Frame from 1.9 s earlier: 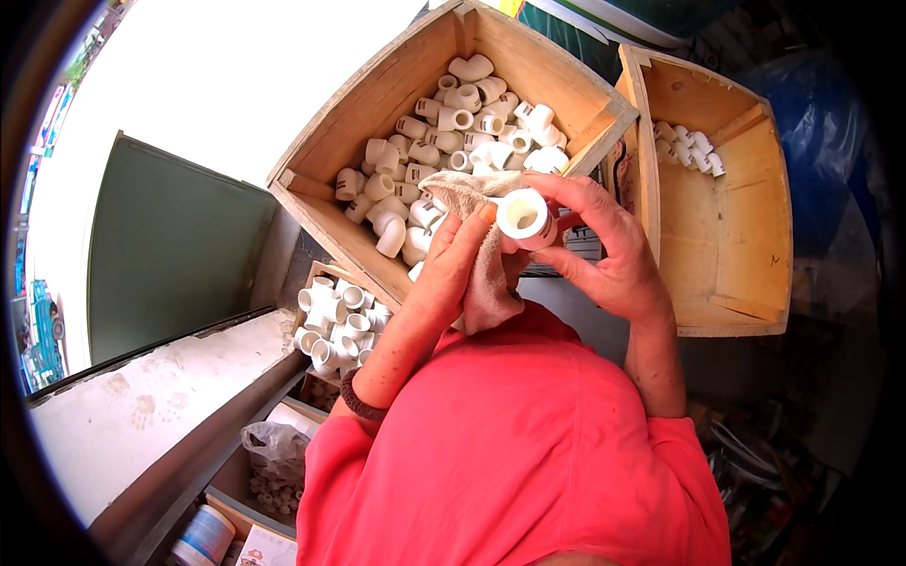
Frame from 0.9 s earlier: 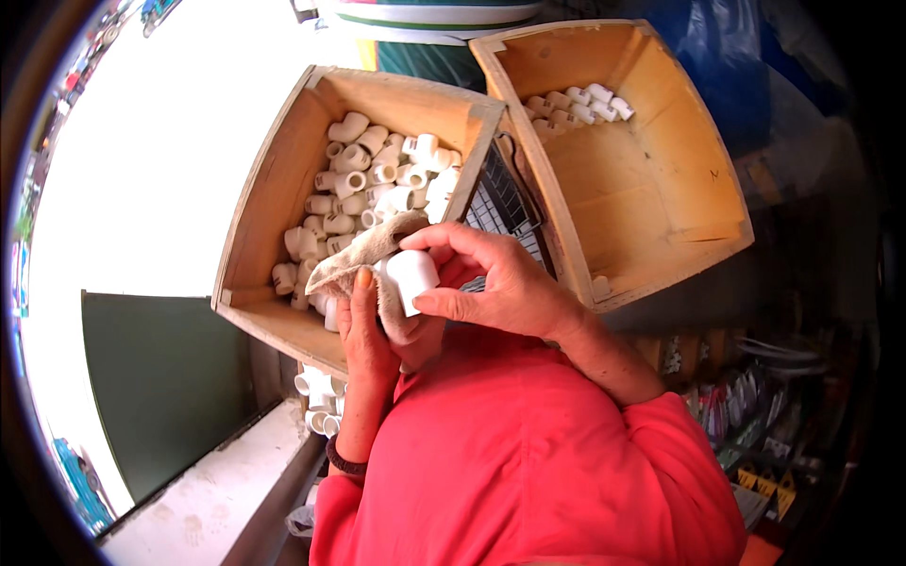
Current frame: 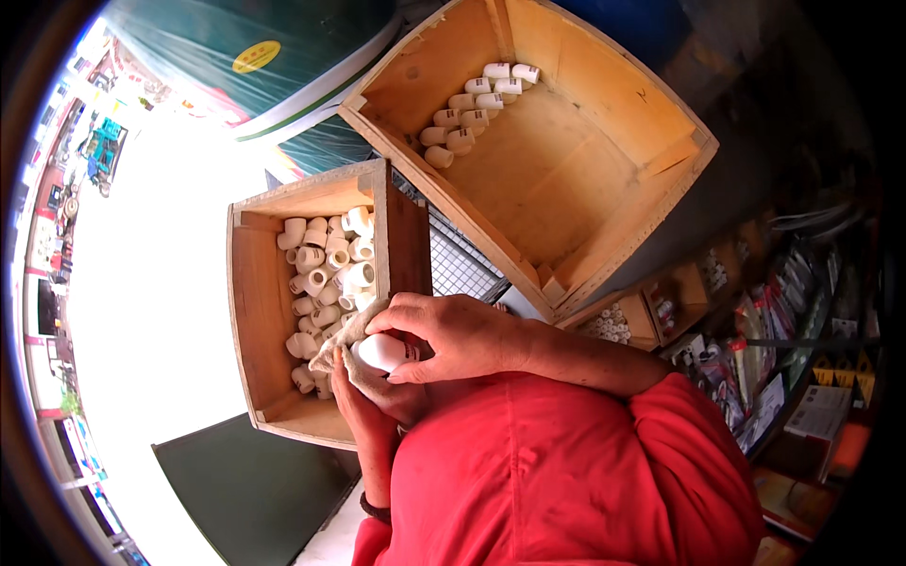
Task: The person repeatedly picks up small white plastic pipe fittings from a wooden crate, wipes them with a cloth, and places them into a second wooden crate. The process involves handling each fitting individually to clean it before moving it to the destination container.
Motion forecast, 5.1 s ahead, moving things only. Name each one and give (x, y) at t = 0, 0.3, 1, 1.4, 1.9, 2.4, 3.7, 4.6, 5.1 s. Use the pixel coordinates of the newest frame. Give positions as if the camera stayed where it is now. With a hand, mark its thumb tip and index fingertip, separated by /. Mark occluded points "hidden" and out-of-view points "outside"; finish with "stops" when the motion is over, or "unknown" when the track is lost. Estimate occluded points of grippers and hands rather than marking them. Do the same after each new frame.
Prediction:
beige cloth: (362, 354) (353, 348) (366, 374) (371, 349) (374, 349) (376, 352) (376, 352) (320, 416) (331, 412)
white plastic elbow fitting: (382, 352) (382, 351) (409, 297) (449, 138) hidden hidden (455, 175) stops
left hand: (334, 358)/(351, 339) (322, 353)/(351, 332) (346, 364)/(324, 342) (332, 357)/(333, 342) (339, 361)/(352, 347) (344, 363)/(356, 347) (329, 360)/(348, 340) (325, 418)/(298, 407) (351, 404)/(310, 400)
right hand: (402, 373)/(379, 332) (401, 370)/(380, 331) (450, 316)/(422, 269) (467, 148)/(462, 125) (471, 158)/(465, 151) (456, 164)/(453, 155) (465, 158)/(475, 147) (333, 280)/(329, 265) (365, 272)/(364, 269)

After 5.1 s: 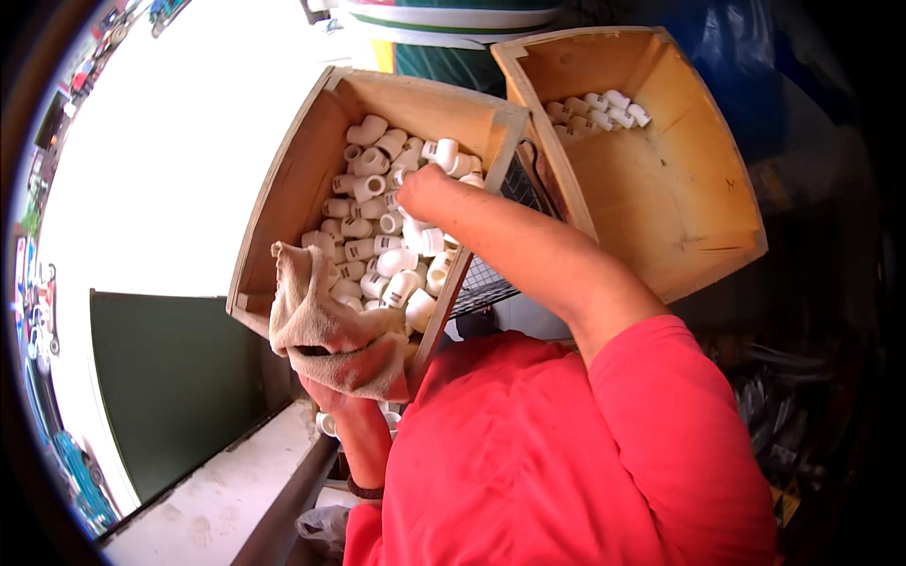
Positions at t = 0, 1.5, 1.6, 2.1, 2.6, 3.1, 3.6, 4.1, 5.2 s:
beige cloth: (334, 328) (366, 288) (368, 284) (385, 243) (417, 235) (442, 245) (431, 243) (447, 233) (440, 255)
white plastic elbow fitting: hidden (383, 268) (395, 276) (430, 277) (467, 272) (497, 251) (483, 271) (498, 275) (579, 161)
left hand: (364, 328)/(313, 306) (373, 286)/(369, 264) (375, 289)/(371, 266) (358, 273)/(387, 249) (399, 268)/(430, 244) (448, 269)/(461, 257) (400, 263)/(476, 256) (412, 254)/(478, 261) (383, 248)/(416, 220)
right hand: (419, 205)/(416, 203) (398, 302)/(388, 245) (403, 298)/(399, 250) (453, 279)/(441, 235) (475, 276)/(481, 234) (528, 262)/(528, 218) (516, 286)/(506, 236) (517, 294)/(512, 251) (587, 166)/(590, 155)

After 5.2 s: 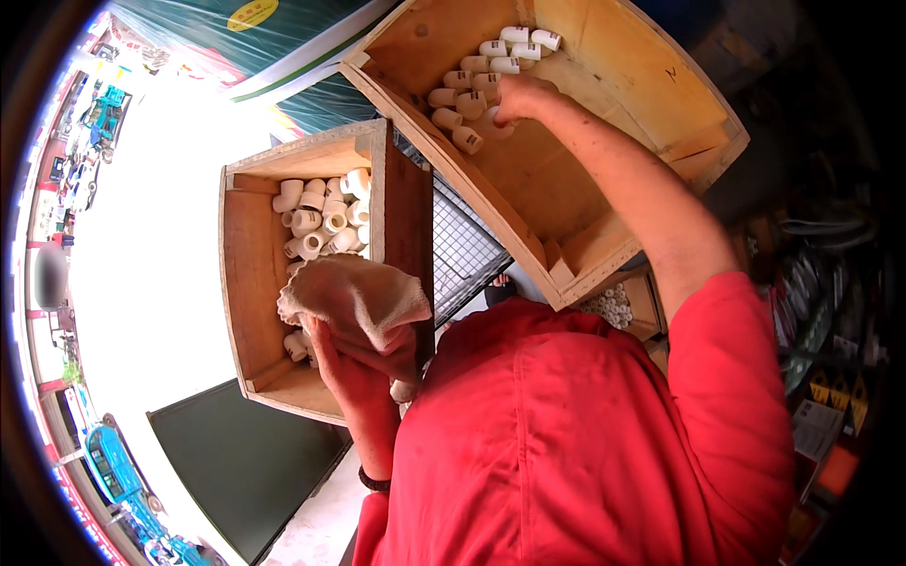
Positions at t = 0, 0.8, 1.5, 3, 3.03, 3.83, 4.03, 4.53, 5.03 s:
beige cloth: (360, 304) (359, 309) (364, 308) (305, 397) (306, 398) (301, 380) (291, 360) (338, 335) (345, 316)
white plastic elbow fitting: hidden hidden hidden (375, 272) (376, 272) (343, 276) (324, 317) (355, 364) (370, 360)
left hand: (304, 324)/(327, 282) (310, 332)/(322, 291) (313, 329)/(330, 289) (279, 426)/(269, 395) (279, 427)/(270, 396) (283, 405)/(282, 370) (295, 373)/(321, 349) (328, 348)/(369, 312) (330, 330)/(370, 302)
right hand: (506, 125)/(508, 109) (484, 136)/(497, 123) (482, 129)/(497, 118) (367, 258)/(362, 269) (367, 260)/(362, 269) (352, 269)/(344, 249) (342, 316)/(330, 290) (371, 359)/(349, 327) (389, 369)/(366, 328)

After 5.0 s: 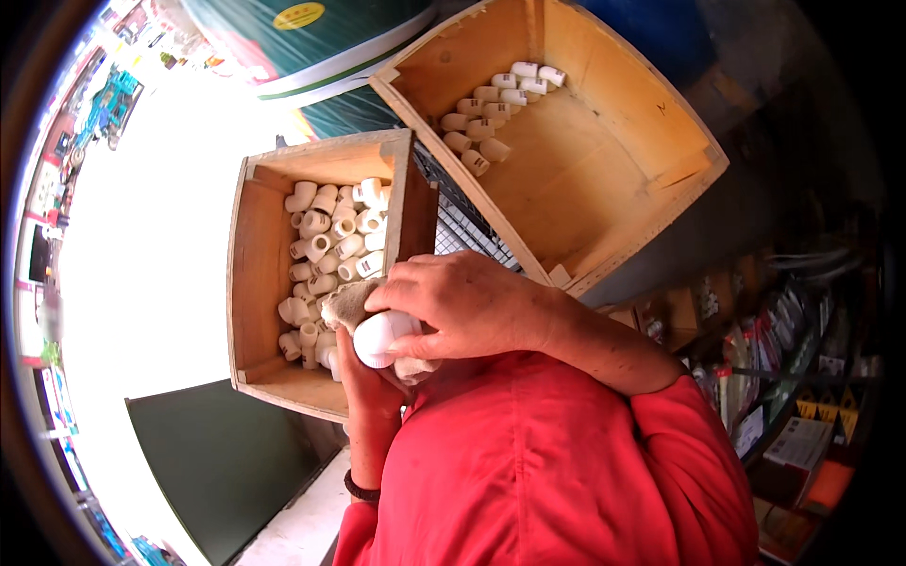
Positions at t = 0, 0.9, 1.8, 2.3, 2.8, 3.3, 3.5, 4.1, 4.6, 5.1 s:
beige cloth: (354, 306) (388, 310) (394, 301) (385, 285) (384, 276) (394, 286) (380, 315) (370, 312) stops
white plastic elbow fitting: (384, 337) (476, 191) (505, 168) (439, 294) (421, 293) (416, 308) (436, 272) (521, 121) (525, 123) (521, 137)
left hand: (338, 317)/(380, 295) (338, 308)/(376, 280) (342, 308)/(381, 278) (367, 308)/(407, 288) (369, 301)/(409, 288) (379, 308)/(418, 298) (369, 314)/(375, 293) (343, 309)/(352, 307) (361, 314)/(373, 317) (371, 321)/(375, 320)
right hand: (400, 347)/(383, 305) (503, 209)/(502, 173) (531, 193)/(533, 151) (459, 309)/(455, 270) (453, 313)/(441, 272) (443, 330)/(429, 284) (466, 294)/(455, 246) (546, 136)/(540, 115) (537, 130)/(539, 116) (531, 140)/(538, 127)

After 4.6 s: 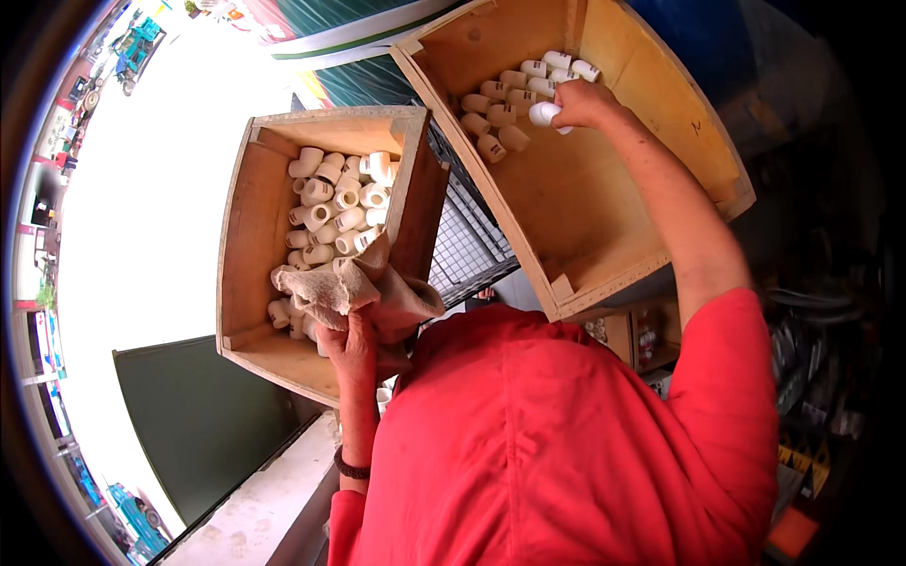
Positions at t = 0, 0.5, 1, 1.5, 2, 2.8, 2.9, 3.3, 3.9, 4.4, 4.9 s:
beige cloth: (357, 294) (362, 295) (361, 299) (361, 296) (334, 319) (241, 399) (243, 404) (246, 415) (251, 407) (248, 363) (283, 329)
white plastic elbow fitting: (549, 116) (543, 129) (532, 126) (529, 123) hidden hidden hidden hidden hidden hidden hidden
white plastic elbow fitting: hidden hidden hidden hidden hidden (336, 321) (336, 321) (325, 327) (327, 331) (291, 321) (323, 321)
left hand: (351, 297)/(364, 301) (361, 305)/(365, 303) (364, 309)/(360, 303) (366, 308)/(365, 307) (266, 342)/(281, 300) (215, 436)/(208, 402) (217, 440)/(210, 406) (228, 458)/(217, 426) (228, 440)/(222, 413) (229, 384)/(246, 351) (302, 343)/(315, 322)
right hand: (561, 124)/(565, 110) (552, 133)/(561, 121) (532, 130)/(547, 124) (527, 128)/(540, 123) (562, 123)/(570, 117) (326, 278)/(321, 264) (324, 307)/(323, 293) (323, 333)/(342, 310) (331, 334)/(339, 315) (306, 326)/(300, 298) (337, 334)/(329, 302)

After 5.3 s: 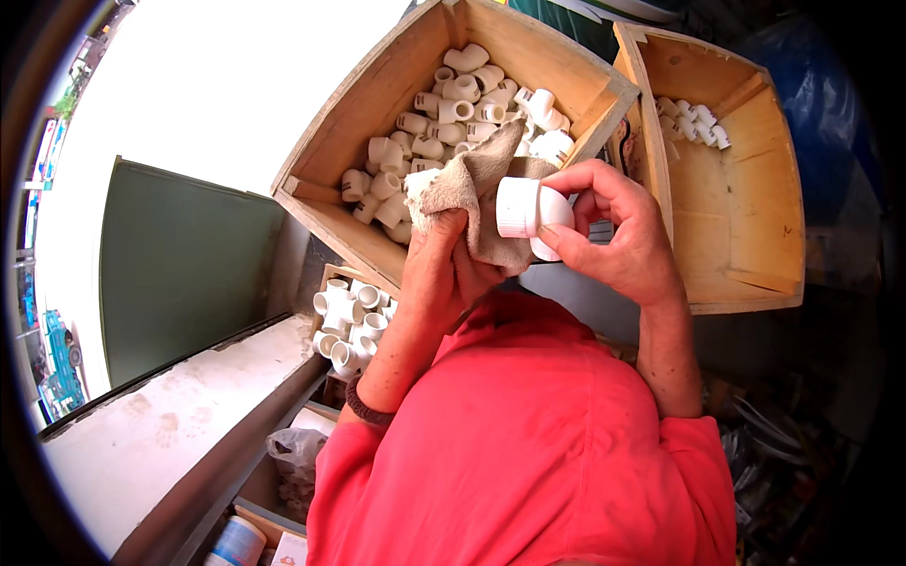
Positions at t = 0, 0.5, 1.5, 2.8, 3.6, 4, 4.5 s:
beige cloth: (467, 195) (473, 178) (486, 206) (478, 194) (462, 173) (471, 197) (470, 188)
white plastic elbow fitting: (535, 214) (528, 223) (542, 232) (554, 200) (575, 189) (578, 192) (569, 189)
left hand: (454, 203)/(489, 189) (486, 206)/(502, 198) (467, 197)/(513, 195) (538, 240)/(534, 213) (470, 201)/(478, 176) (473, 191)/(472, 180) (431, 183)/(456, 170)
right hand: (548, 232)/(553, 198) (543, 237)/(549, 202) (559, 246)/(556, 210) (579, 197)/(558, 186) (593, 191)/(588, 169) (599, 193)/(593, 170) (591, 190)/(585, 169)

